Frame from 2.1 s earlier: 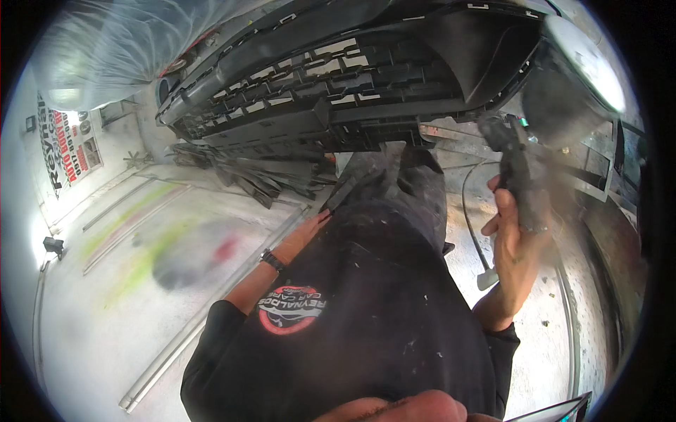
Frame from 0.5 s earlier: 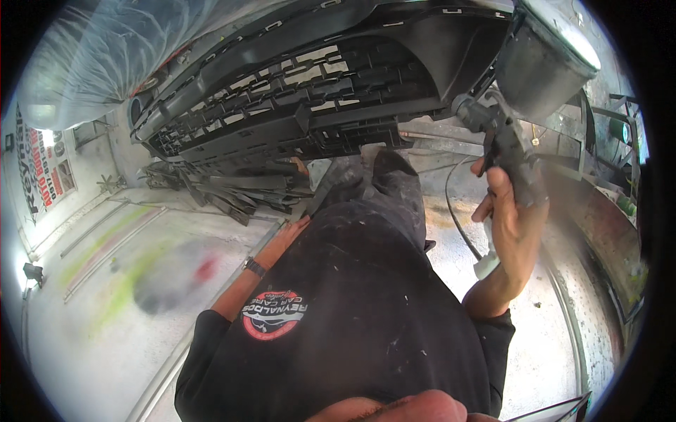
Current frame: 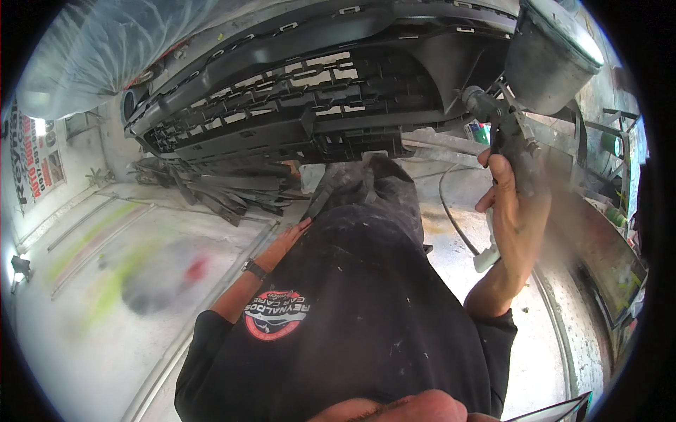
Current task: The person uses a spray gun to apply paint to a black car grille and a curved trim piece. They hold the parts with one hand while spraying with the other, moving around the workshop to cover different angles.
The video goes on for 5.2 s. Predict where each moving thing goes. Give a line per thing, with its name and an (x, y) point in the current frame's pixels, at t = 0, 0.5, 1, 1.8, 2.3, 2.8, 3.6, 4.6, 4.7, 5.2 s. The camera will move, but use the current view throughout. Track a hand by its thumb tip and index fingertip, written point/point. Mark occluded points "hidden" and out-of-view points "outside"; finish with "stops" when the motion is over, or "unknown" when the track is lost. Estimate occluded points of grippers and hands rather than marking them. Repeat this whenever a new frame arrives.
metal spray gun with paint cup: (518, 111) (515, 99) (494, 86) (408, 106) (404, 134) (461, 186) (499, 202) (204, 117) (181, 125) (270, 117)
left hand: (305, 242)/(309, 221) (312, 250)/(324, 214) (300, 238)/(311, 208) unknown
right hand: (491, 156)/(498, 143) (500, 145)/(500, 136) (480, 160)/(478, 138) (357, 172)/(399, 151) (355, 181)/(387, 170) (423, 214)/(433, 206) (466, 222)/(468, 215) (195, 149)/(225, 132) (177, 158)/(203, 144) (264, 153)/(283, 147)

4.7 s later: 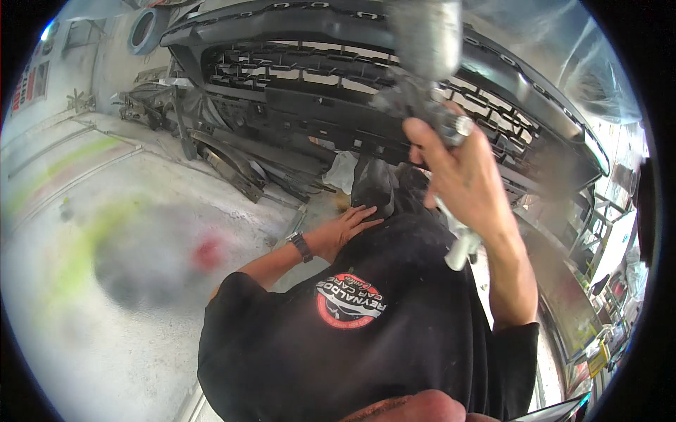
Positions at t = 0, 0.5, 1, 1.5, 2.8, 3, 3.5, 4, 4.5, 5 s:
metal spray gun with paint cup: (426, 84) (541, 173) (542, 208) (382, 122) (236, 59) (244, 70) (287, 68) (312, 70) (327, 76) (344, 81)
left hand: (344, 244)/(380, 218) (340, 243)/(376, 218) (335, 254)/(373, 221) (337, 268)/(362, 223) (329, 271)/(343, 233) (328, 271)/(342, 233) (330, 268)/(350, 235) (328, 266)/(345, 231) (325, 265)/(343, 229) (324, 262)/(341, 225)
right hand: (411, 124)/(419, 121) (526, 196)/(519, 191) (529, 238)/(524, 220) (369, 195)/(380, 165) (240, 111)/(254, 82) (248, 122)/(265, 95) (280, 124)/(300, 99) (296, 126)/(321, 104) (311, 127)/(327, 115) (324, 134)/(345, 117)

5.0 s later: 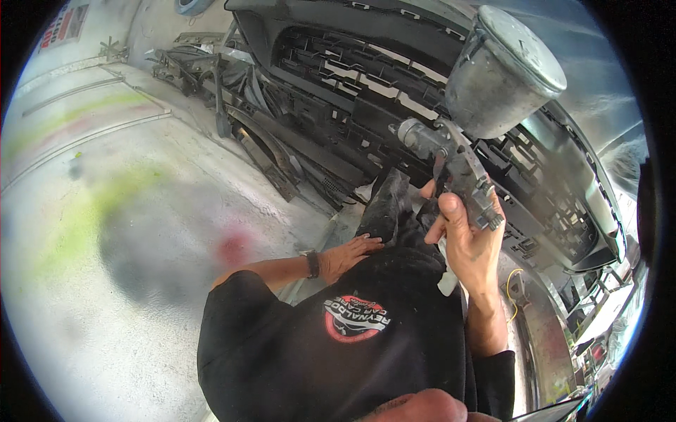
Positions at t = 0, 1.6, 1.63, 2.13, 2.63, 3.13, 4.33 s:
metal spray gun with paint cup: (467, 137) (507, 186) (509, 189) (555, 247) (546, 235) (541, 247) (551, 269)
left hand: (352, 280)/(380, 250) (354, 272)/(376, 248) (354, 273)/(376, 247) (351, 272)/(377, 247) (350, 256)/(370, 242) (350, 261)/(370, 239) (341, 249)/(363, 232)
right hand: (439, 190)/(449, 170) (488, 228)/(488, 212) (491, 231)/(491, 215) (531, 273)/(531, 260) (529, 264)/(526, 248) (523, 275)/(522, 259) (529, 297)/(533, 282)

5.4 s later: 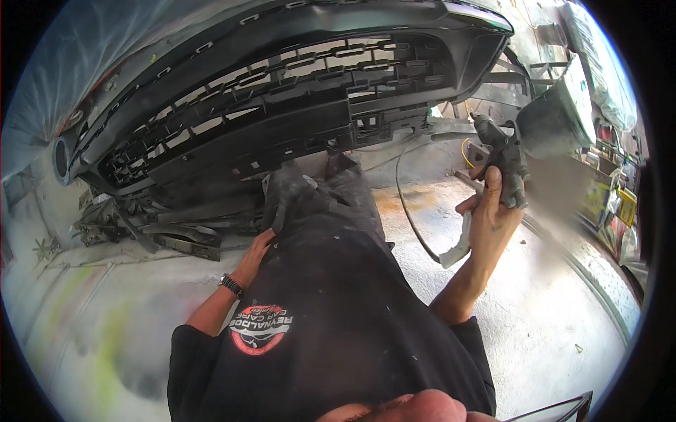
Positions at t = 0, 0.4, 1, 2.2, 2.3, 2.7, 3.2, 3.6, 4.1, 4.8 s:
metal spray gun with paint cup: (518, 148) (499, 150) (476, 142) (477, 108) (474, 101) (509, 134) (525, 131) (573, 115) (490, 7) (596, 118)
left hand: (268, 251)/(276, 236) (270, 247)/(276, 231) (268, 247)/(273, 230) (291, 246)/(288, 226) (293, 246)/(289, 226) (301, 229)/(295, 212) (312, 217)/(322, 195) (325, 227)/(337, 196) (328, 239)/(349, 197) (334, 241)/(353, 197)
right hand: (490, 164)/(485, 161) (483, 173)/(477, 171) (465, 173)/(457, 165) (481, 143)/(471, 139) (475, 139)/(468, 131) (504, 164)/(496, 157) (525, 160)/(513, 151) (570, 129)/(558, 130) (492, 45)/(473, 42) (593, 128)/(581, 134)

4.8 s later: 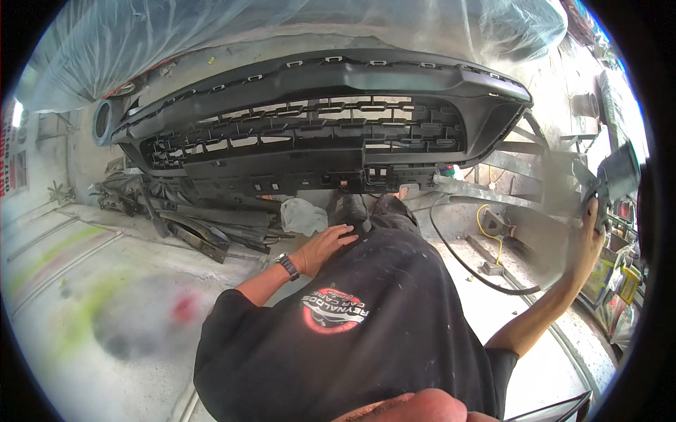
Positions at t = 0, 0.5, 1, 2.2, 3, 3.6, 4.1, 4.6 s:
metal spray gun with paint cup: (597, 190) (544, 189) (540, 144) (399, 164) (437, 196) (400, 192) (391, 187) (343, 185)
left hand: (331, 271)/(356, 235) (330, 267)/(357, 239) (331, 275)/(351, 243) (325, 289)/(337, 253) (305, 264)/(316, 244) (246, 249)/(255, 230) (219, 243)/(230, 221) (211, 241)/(226, 218)
right hand: (592, 200)/(580, 206) (535, 215)/(529, 212) (528, 169)/(515, 169) (374, 209)/(386, 188) (429, 229)/(411, 211) (391, 223)/(381, 208) (376, 215)/(369, 193) (334, 218)/(327, 200)

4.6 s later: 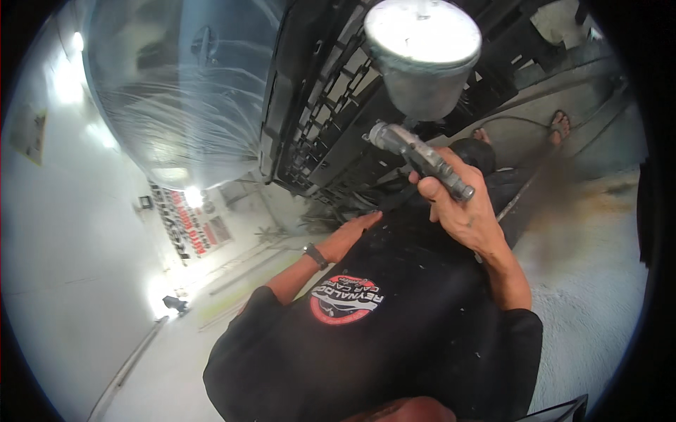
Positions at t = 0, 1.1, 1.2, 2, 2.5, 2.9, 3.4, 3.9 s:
metal spray gun with paint cup: (420, 127) (404, 98) (398, 94) (396, 104) (387, 78) (333, 141) (466, 4) (314, 138)
black car grille: (343, 95) (341, 110) (337, 108) (333, 120) (326, 125) (323, 125) (322, 122) (319, 128)
left hand: (369, 241)/(378, 214) (385, 170)/(394, 166) (385, 170)/(392, 167) (376, 171)/(384, 165) (372, 172)/(379, 165) (368, 172)/(376, 163) stops
right hand: (418, 180)/(421, 157) (407, 168)/(425, 155) (405, 170)/(422, 155) (399, 164)/(413, 153) (388, 139)/(407, 125) (350, 188)/(363, 168) (440, 78)/(461, 72) (331, 189)/(357, 166)

